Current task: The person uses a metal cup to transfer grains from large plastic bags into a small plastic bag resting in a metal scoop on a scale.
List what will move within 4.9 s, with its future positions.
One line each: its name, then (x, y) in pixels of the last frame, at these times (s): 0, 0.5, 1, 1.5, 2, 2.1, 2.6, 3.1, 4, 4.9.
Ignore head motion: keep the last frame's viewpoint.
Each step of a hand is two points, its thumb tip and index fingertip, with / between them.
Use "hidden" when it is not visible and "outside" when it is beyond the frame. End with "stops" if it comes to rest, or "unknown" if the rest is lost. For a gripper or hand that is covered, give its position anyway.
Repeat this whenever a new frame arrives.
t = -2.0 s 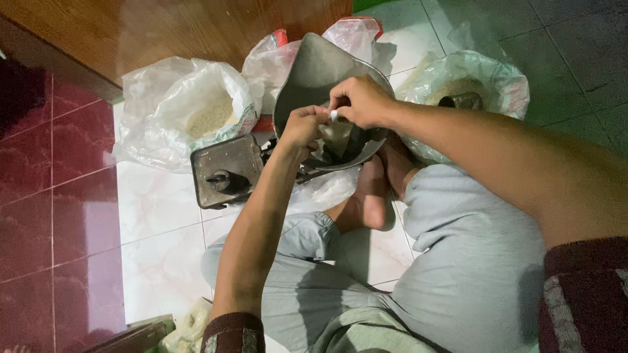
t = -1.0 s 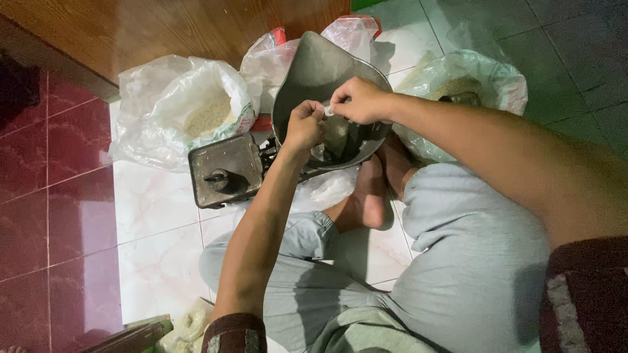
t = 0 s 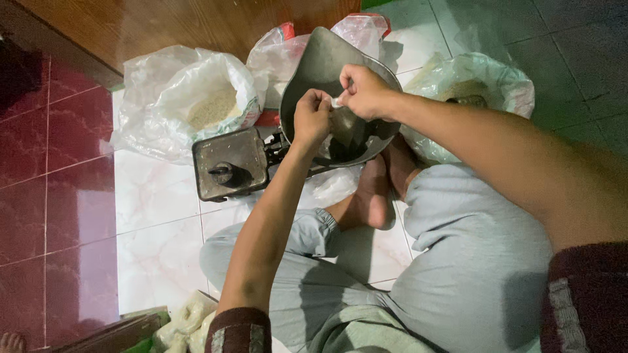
small knotted bag of rice: (343, 127) (336, 126) (332, 128) (333, 129) (331, 133) (330, 132) (319, 129) (313, 126) (297, 114) outside
left hand: (326, 97)/(330, 99) (328, 104)/(328, 104) (320, 101)/(324, 102) (325, 99)/(328, 100) (322, 103)/(324, 104) (322, 102)/(323, 103) (316, 95)/(321, 95) (309, 83)/(310, 84) (325, 126)/(308, 109) (145, 335)/(140, 345)
right hand: (340, 99)/(342, 87) (338, 100)/(332, 98) (341, 100)/(336, 104) (333, 109)/(327, 98) (333, 111)/(331, 109) (333, 110)/(330, 105) (327, 110)/(322, 107) (319, 100)/(326, 98) (317, 30)/(314, 55) unknown

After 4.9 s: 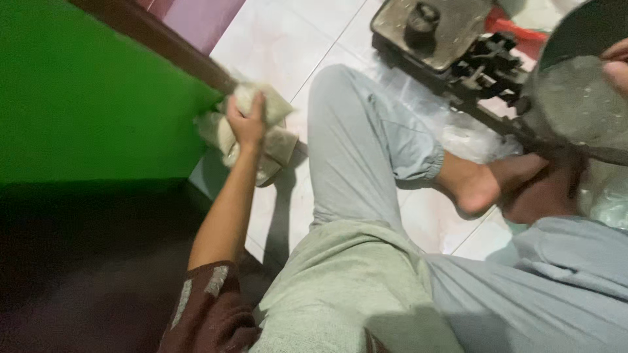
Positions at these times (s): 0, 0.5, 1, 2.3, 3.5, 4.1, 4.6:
small knotted bag of rice: (261, 102) (241, 126) (306, 134) stops
small clear open plastic bag: hidden hidden hidden (551, 125) outside outside outside
left hand: (262, 94)/(253, 96) (242, 131)/(228, 128) (373, 113)/(379, 95) (536, 98)/(500, 107) outside outside outside

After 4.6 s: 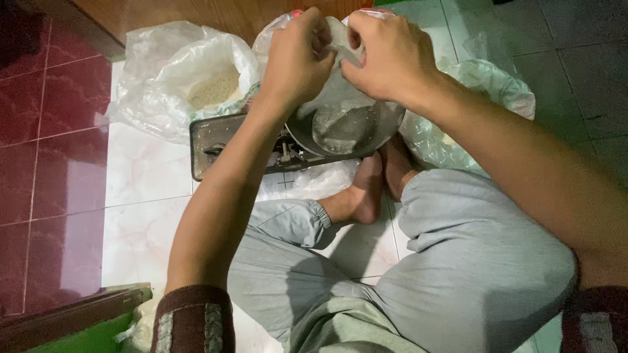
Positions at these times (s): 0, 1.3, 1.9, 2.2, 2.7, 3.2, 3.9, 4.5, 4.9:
small clear open plastic bag: (339, 83) (340, 81) (334, 87) (347, 98) (347, 100) (349, 102) (343, 102) (346, 102) (348, 109)
rusty metal cup: (446, 121) (446, 121) (446, 121) (446, 121) (446, 121) (446, 121) hidden hidden (464, 105)
left hand: (326, 59)/(325, 41) (325, 72)/(315, 58) (315, 82)/(308, 75) (348, 74)/(320, 61) (330, 86)/(306, 64) (334, 96)/(312, 76) (324, 87)/(334, 81) (328, 105)/(333, 91) (330, 113)/(334, 106)
right hand: (350, 63)/(360, 50) (367, 65)/(364, 37) (347, 78)/(339, 52) (367, 68)/(367, 61) (354, 87)/(347, 55) (357, 78)/(345, 91) (369, 88)/(353, 99) (350, 79)/(342, 83) (473, 90)/(484, 99)

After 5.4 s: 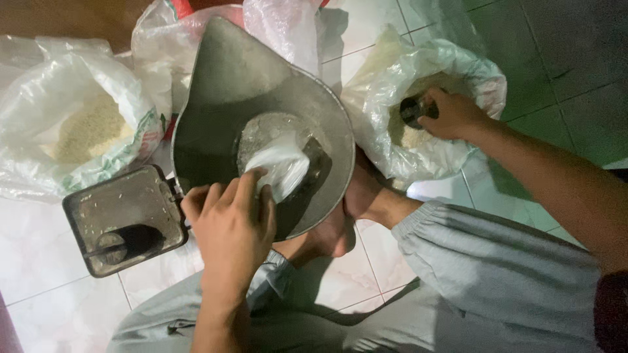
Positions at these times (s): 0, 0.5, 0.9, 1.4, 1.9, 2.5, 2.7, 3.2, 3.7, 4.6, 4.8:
small clear open plastic bag: (278, 167) (276, 178) (278, 178) (276, 177) (276, 177) (273, 176) (279, 178) (278, 182) (275, 192) (281, 199) (283, 191)
rusty metal cup: (418, 110) (419, 110) (412, 111) (408, 113) (409, 116) (410, 121) (419, 118) (438, 87) (289, 170) (277, 167) (276, 161)
left hand: (261, 192)/(258, 178) (258, 193)/(258, 189) (261, 196)/(258, 192) (260, 199)/(257, 193) (251, 200)/(252, 194) (260, 198)/(254, 190) (258, 200)/(255, 188) (256, 201)/(266, 188) (255, 201)/(239, 188) (264, 199)/(247, 190) (265, 200)/(254, 191)
right hand: (420, 115)/(430, 100) (416, 111)/(441, 110) (406, 121)/(432, 110) (411, 116)/(430, 111) (411, 121)/(431, 113) (421, 122)/(436, 113) (431, 117)/(441, 108) (465, 85)/(480, 73) (319, 192)/(337, 150) (312, 196)/(321, 163) (306, 195)/(326, 154)

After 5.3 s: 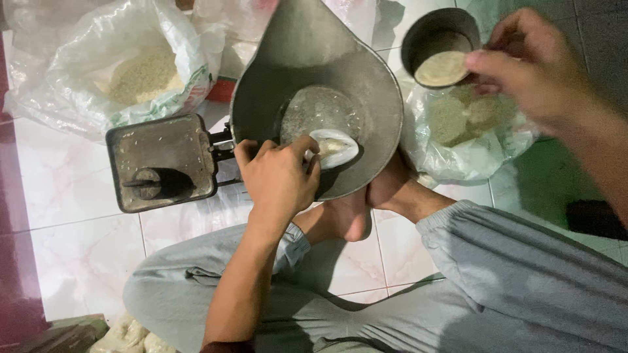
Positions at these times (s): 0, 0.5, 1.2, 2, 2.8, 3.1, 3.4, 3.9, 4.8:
small clear open plastic bag: (332, 148) (330, 148) (333, 147) (338, 146) (338, 145) (333, 145) (333, 145) (331, 155) (317, 162)
rusty metal cup: (441, 48) (479, 113) (473, 113) (455, 115) (467, 111) (475, 102) (438, 114) (341, 116) (330, 124)
left hand: (315, 159)/(313, 153) (324, 167)/(311, 148) (319, 152)/(311, 148) (313, 155)/(315, 148) (315, 154)/(309, 146) (315, 156)/(306, 142) (318, 158)/(313, 147) (316, 164)/(293, 139) (316, 163)/(291, 140)
right hand: (470, 61)/(491, 45) (478, 126)/(508, 106) (467, 128)/(490, 99) (448, 122)/(476, 103) (481, 114)/(487, 103) (496, 101)/(508, 92) (474, 118)/(487, 95) (357, 152)/(380, 119) (349, 152)/(362, 133)

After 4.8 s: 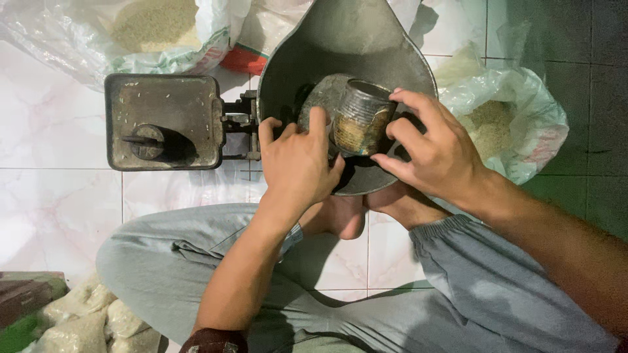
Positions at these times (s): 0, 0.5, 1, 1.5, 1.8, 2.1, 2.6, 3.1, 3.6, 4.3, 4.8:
small clear open plastic bag: (339, 155) (353, 138) (356, 136) (357, 136) (357, 136) (356, 136) (356, 136) (356, 136) (356, 138) (345, 149) (334, 154)
rusty metal cup: (364, 119) (460, 74) (488, 136) (475, 117) (468, 125) (466, 129) (469, 131) (475, 136) (510, 111) (374, 115) (361, 118)
left hand: (336, 156)/(318, 128) (345, 154)/(334, 141) (346, 149)/(338, 139) (345, 151)/(338, 141) (342, 153)/(337, 143) (342, 152)/(336, 142) (341, 153)/(337, 143) (341, 151)/(335, 141) (343, 152)/(338, 139) (335, 149)/(322, 117) (333, 153)/(319, 117)
right hand: (376, 151)/(397, 135) (477, 112)/(517, 85) (493, 141)/(511, 129) (464, 130)/(492, 112) (464, 126)/(485, 124) (477, 135)/(491, 124) (466, 133)/(489, 131) (486, 140)/(497, 126) (533, 120)/(550, 100) (382, 154)/(410, 117) (370, 147)/(391, 128)

